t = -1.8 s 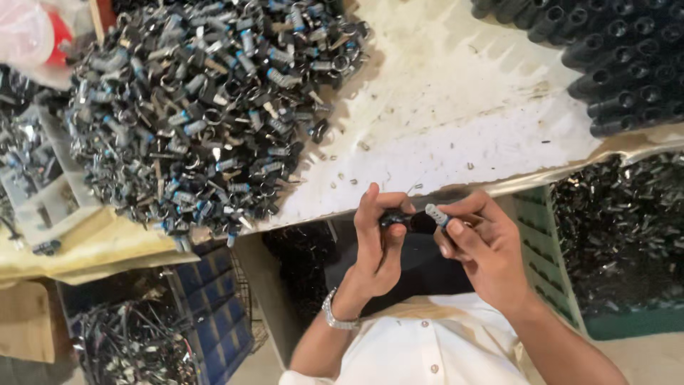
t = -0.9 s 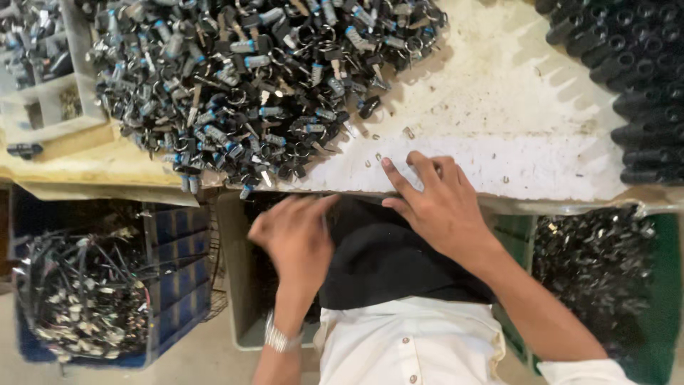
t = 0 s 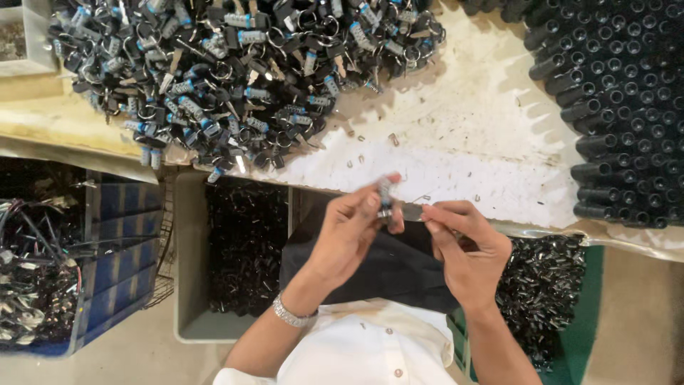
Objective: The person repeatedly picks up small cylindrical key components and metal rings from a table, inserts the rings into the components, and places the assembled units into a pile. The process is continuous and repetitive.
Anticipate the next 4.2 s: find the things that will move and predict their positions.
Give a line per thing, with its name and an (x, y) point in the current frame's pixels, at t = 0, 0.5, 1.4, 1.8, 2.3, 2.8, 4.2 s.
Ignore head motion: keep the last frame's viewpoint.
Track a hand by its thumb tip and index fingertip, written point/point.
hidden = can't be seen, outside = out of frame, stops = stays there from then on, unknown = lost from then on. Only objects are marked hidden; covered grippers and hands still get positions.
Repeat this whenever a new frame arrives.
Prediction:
grey lock cylinder with keys: (385, 199) (410, 225) (504, 241) (515, 226) (517, 234) (491, 205) hidden
black plastic lock housing: hidden hidden hidden outside outside (457, 207) hidden
left hand: (374, 198)/(396, 187) (402, 232)/(407, 221) outside outside outside (470, 221)/(475, 196) (287, 198)/(298, 186)
right hand: (432, 222)/(436, 206) (424, 231)/(433, 225) (518, 245)/(513, 231) (521, 232)/(511, 221) (531, 244)/(513, 230) (507, 218)/(487, 186) outside

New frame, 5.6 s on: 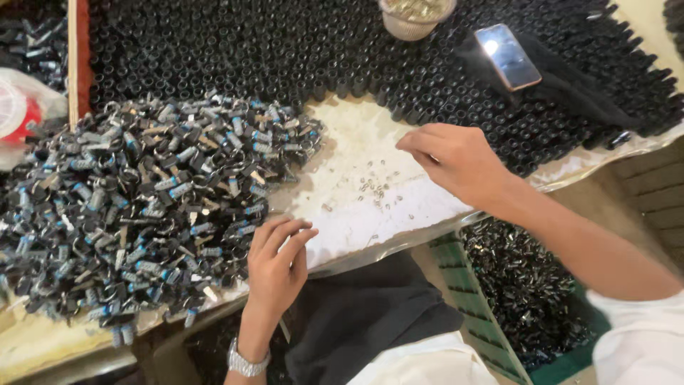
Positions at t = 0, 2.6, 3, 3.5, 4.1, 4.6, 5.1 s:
grey lock cylinder with keys: hidden hidden hidden (306, 167) (331, 176) (368, 229) (374, 239)
left hand: (300, 243)/(313, 232) (466, 364)/(498, 345) (340, 184)/(340, 155) (291, 197)/(294, 187) (344, 174)/(332, 175) (356, 229)/(366, 225) (368, 248)/(368, 240)
right hand: (413, 158)/(400, 150) (370, 53)/(374, 46) (419, 213)/(423, 196) (403, 208)/(395, 187) (438, 191)/(434, 187) (381, 226)/(385, 218) (385, 244)/(386, 234)

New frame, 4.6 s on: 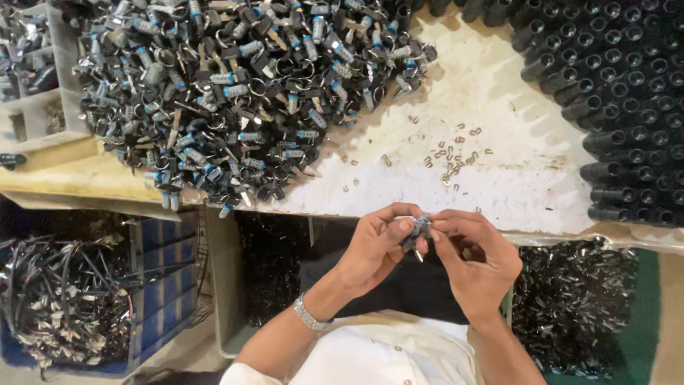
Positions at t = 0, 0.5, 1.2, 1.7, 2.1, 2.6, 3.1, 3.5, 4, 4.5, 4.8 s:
grey lock cylinder with keys: (419, 227) (421, 238) (533, 282) (468, 251) (436, 261) hidden hidden hidden hidden hidden hidden
black plastic lock housing: hidden hidden (526, 37) (439, 235) (429, 251) hidden hidden hidden hidden hidden hidden
grey lock cylinder with keys: hidden hidden hidden hidden hidden hidden (386, 160) (441, 255) (456, 261) (551, 291) (532, 270)
black plastic lock housing: hidden hidden hidden hidden hidden hidden hidden hidden hidden (543, 77) (511, 144)
left hand: (405, 222)/(420, 218) (409, 250)/(413, 239) (540, 45)/(539, 20) (431, 246)/(433, 218) (408, 262)/(426, 242) (355, 201)/(363, 182) (385, 163)/(392, 154) (434, 262)/(428, 252) (439, 274)/(447, 263) (545, 97)/(545, 57) (508, 159)/(516, 132)
right hand: (436, 230)/(445, 226) (432, 246)/(438, 236) (543, 282)/(529, 266) (483, 263)/(478, 251) (433, 256)/(444, 242) (460, 250)/(471, 226) (466, 259)/(468, 251) (454, 254)/(461, 251) (455, 265)/(472, 249) (566, 284)/(553, 272) (536, 280)/(533, 254)

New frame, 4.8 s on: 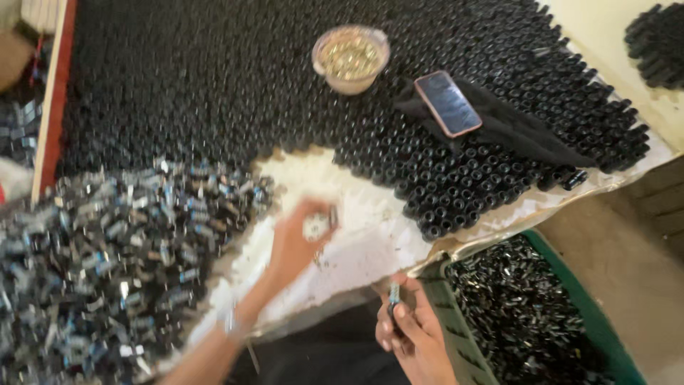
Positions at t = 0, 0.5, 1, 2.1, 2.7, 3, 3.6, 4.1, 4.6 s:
grey lock cylinder with keys: (394, 299) (329, 326) hidden hidden hidden hidden hidden hidden hidden
black plastic lock housing: (331, 217) (319, 325) outside hidden hidden hidden hidden hidden hidden
grey lock cylinder with keys: hidden hidden hidden (270, 285) (303, 318) (309, 320) (352, 321) (392, 304) hidden
black plastic lock housing: hidden hidden hidden hidden hidden hidden hidden (323, 188) (320, 336)
left hand: (337, 228)/(329, 209) (314, 329)/(319, 307) outside/(173, 376) (263, 292)/(272, 278) (289, 318)/(309, 314) (299, 324)/(315, 315) (306, 289)/(328, 280) (331, 195)/(324, 175) (310, 345)/(313, 312)
right hand: (399, 306)/(391, 287) (333, 334)/(335, 324) (327, 288)/(328, 275) (329, 263)/(322, 249) (329, 313)/(320, 300) (320, 314)/(319, 306) (359, 320)/(358, 306) (397, 309)/(391, 291) (330, 351)/(316, 349)

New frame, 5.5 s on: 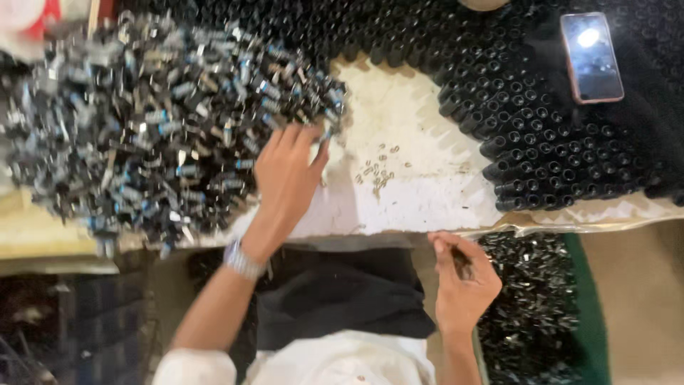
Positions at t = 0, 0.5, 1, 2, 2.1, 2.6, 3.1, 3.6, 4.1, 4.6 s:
grey lock cylinder with keys: (324, 137) (353, 253) (366, 257) (414, 263) (415, 262) (431, 271) (458, 264) hidden hidden hidden
black plastic lock housing: hidden hidden hidden hidden hidden hidden (433, 135) (383, 259) hidden hidden
left hand: (325, 151)/(317, 138) (344, 244)/(361, 237) (358, 258)/(364, 253) (404, 266)/(404, 258) (409, 264)/(408, 253) (417, 205)/(419, 208) (446, 146)/(437, 126) (366, 261)/(381, 248) (251, 256)/(257, 243) (337, 144)/(337, 125)
right hand: (441, 240)/(444, 232) (375, 256)/(382, 250) (375, 261)/(383, 257) (419, 270)/(430, 267) (417, 273)/(429, 268) (441, 271)/(439, 261) (465, 274)/(460, 253) (382, 269)/(383, 263) (374, 228)/(376, 198) (403, 209)/(404, 204)

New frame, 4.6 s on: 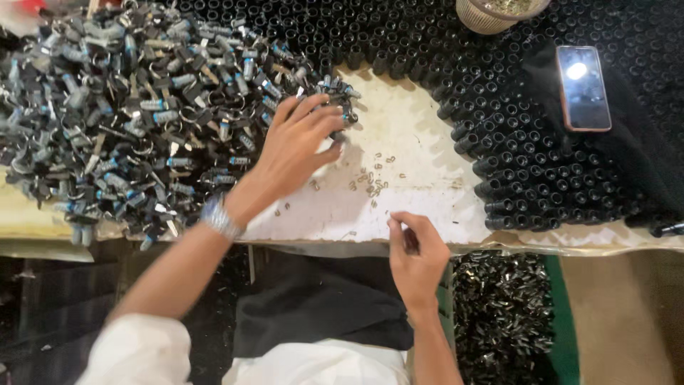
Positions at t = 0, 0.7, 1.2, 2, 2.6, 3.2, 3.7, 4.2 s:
grey lock cylinder with keys: (340, 134) (362, 251) (405, 267) (414, 258) hidden hidden hidden hidden
black plastic lock housing: hidden hidden hidden (383, 246) (229, 283) hidden hidden hidden
grey lock cylinder with keys: hidden hidden hidden hidden hidden (351, 135) (307, 217) (332, 236)
left hand: (335, 151)/(336, 132) (351, 263)/(348, 248) (388, 269)/(391, 256) (385, 252)/(389, 237) (229, 278)/(234, 250) (335, 144)/(336, 133) (307, 225)/(313, 207) (334, 248)/(333, 229)
right hand: (394, 221)/(396, 216) (372, 261)/(377, 256) (412, 271)/(413, 261) (424, 267)/(420, 260) (355, 266)/(355, 245) (402, 228)/(402, 216) (373, 239)/(368, 219) (377, 220)/(375, 212)

